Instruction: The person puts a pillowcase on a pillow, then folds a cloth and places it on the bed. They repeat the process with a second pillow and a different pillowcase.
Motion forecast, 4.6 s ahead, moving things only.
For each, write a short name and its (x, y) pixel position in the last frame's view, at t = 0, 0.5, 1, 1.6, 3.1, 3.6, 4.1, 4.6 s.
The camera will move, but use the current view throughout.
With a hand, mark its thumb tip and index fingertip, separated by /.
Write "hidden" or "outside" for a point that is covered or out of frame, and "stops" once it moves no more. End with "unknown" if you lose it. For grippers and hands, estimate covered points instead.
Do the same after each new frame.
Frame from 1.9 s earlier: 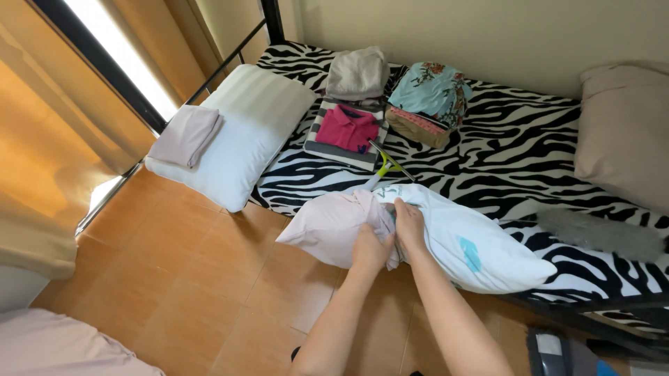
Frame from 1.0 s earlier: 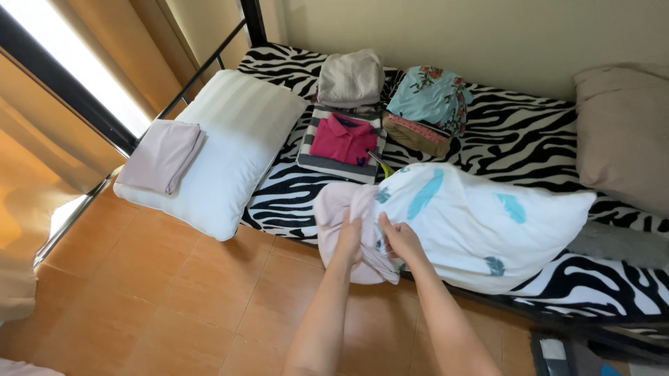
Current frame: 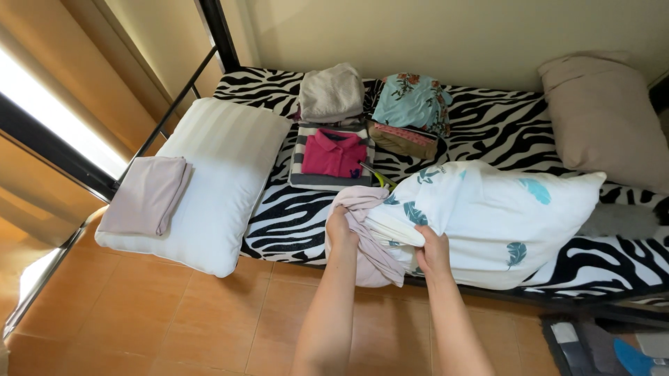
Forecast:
white feather-print pillow: (486, 221) (488, 219) (488, 216) (430, 206) (432, 205) (428, 225) (418, 218) (417, 214)
crumpled pale pink pillowcase: (366, 235) (361, 222) (363, 223) (357, 233) (326, 208) (309, 196) (306, 203) (306, 203)
left hand: (347, 206)/(350, 197) (337, 199)/(340, 197) (402, 257)/(371, 256) (373, 241)/(372, 229) (309, 209)/(309, 210) (344, 203)/(343, 197) (418, 233)/(418, 228) (451, 231)/(449, 220)
right hand: (419, 226)/(419, 217) (470, 219)/(468, 212) (447, 199)/(442, 201) (413, 233)/(412, 238) (449, 217)/(444, 207) (420, 245)/(413, 263) (458, 221)/(448, 241) (475, 212)/(465, 217)

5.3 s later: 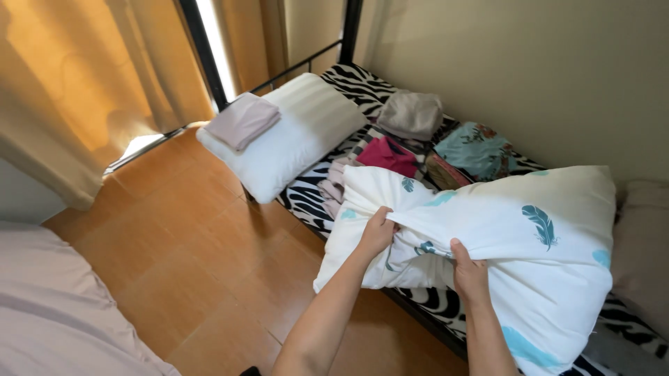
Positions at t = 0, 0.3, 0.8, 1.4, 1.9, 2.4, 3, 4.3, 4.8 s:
white feather-print pillow: (476, 240) (361, 202) (294, 191) (325, 165) (348, 183) stops
folded pale pink cloth: (243, 120) (243, 120) (243, 120) (243, 120) (243, 120) (243, 120) (254, 142) (359, 345) (410, 316)
left hand: (393, 219)/(395, 215) (316, 203)/(321, 202) (270, 200)/(276, 202) (317, 175)/(322, 172) (320, 201)/(321, 191) (240, 160)/(239, 155) (248, 147)/(248, 154) (333, 328)/(340, 332) (380, 291)/(382, 270)
right hand: (455, 241)/(458, 227) (385, 201)/(391, 188) (324, 168)/(331, 166) (366, 138)/(369, 133) (329, 216)/(333, 211) (265, 184)/(264, 184) (255, 183)/(255, 185) (370, 357)/(376, 353) (432, 333)/(436, 333)

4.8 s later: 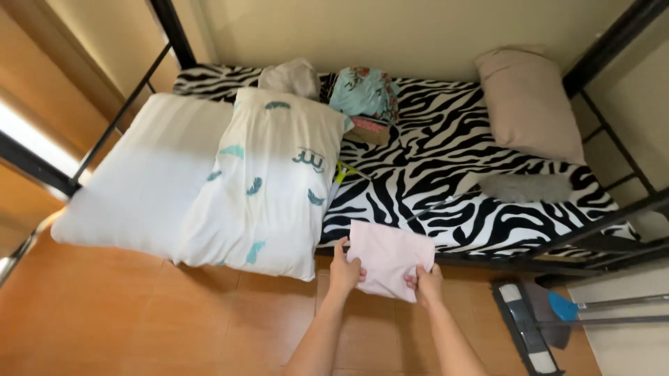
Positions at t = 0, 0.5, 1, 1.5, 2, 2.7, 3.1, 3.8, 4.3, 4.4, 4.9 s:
white feather-print pillow: (270, 183) (270, 183) (270, 183) (270, 189) (270, 186) (247, 175) (178, 168) (126, 180) (151, 180) (161, 181) (143, 170)
folded pale pink cloth: (390, 259) (391, 233) stops
left hand: (358, 257)/(348, 238) (363, 238)/(365, 231) (329, 228)/(330, 226) (285, 215)/(258, 205) (269, 219)/(264, 210) (201, 187)/(205, 180) (82, 198)/(111, 188) (67, 186)/(76, 184) (120, 182)/(90, 175) (126, 183)/(118, 183) (93, 175)/(87, 162)
right hand: (418, 260)/(419, 258) (418, 237)/(426, 236) (360, 232)/(357, 230) (306, 217)/(306, 213) (306, 223)/(311, 222) (284, 198)/(292, 199) (180, 201)/(204, 193) (151, 204)/(175, 198) (177, 194)/(188, 203) (181, 200)/(190, 205) (158, 188)/(190, 173)

